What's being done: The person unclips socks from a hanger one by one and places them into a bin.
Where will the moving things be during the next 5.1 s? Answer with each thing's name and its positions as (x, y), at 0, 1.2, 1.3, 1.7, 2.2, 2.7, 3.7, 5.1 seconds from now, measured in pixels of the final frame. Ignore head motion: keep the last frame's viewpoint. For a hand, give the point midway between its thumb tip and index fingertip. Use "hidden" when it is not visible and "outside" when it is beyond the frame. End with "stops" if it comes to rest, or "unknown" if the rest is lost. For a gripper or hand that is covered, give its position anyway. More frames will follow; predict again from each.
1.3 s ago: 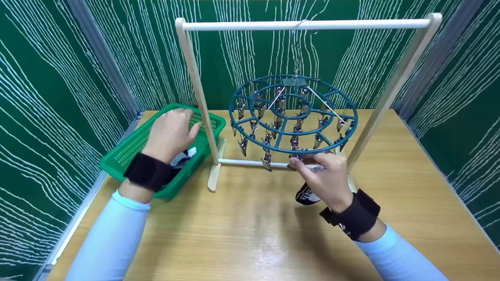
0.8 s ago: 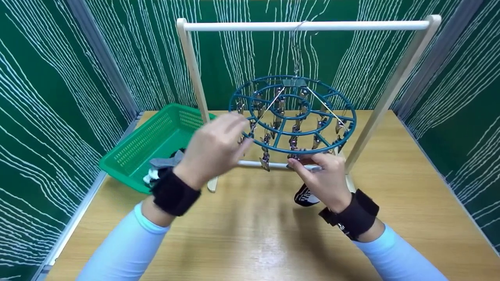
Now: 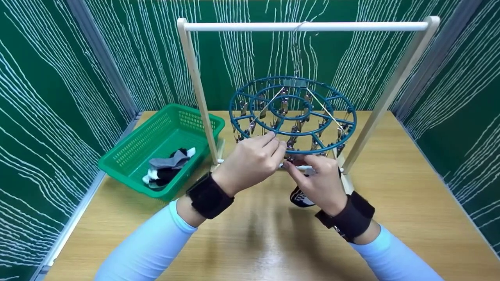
black and white patterned sock: (302, 195) (302, 195) (302, 195) (302, 195) (302, 195) (302, 195) (302, 195) (274, 192)
left hand: (293, 144) (272, 135) (270, 134) (257, 128) (255, 127) (255, 127) (265, 186) (284, 191)
right hand: (297, 160) (317, 162) (317, 162) (308, 165) (297, 164) (290, 162) (291, 162) (294, 159)

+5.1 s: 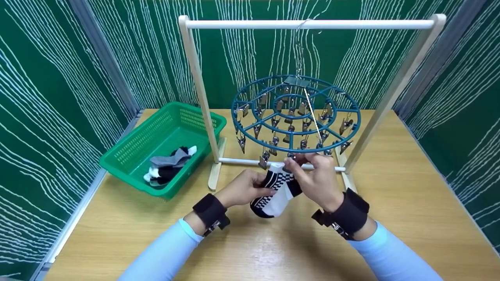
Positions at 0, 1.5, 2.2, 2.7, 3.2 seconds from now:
black and white patterned sock: (275, 192) (189, 151) (158, 137) (171, 141) (188, 150)
left hand: (286, 190) (199, 146) (173, 128) (174, 140) (191, 157)

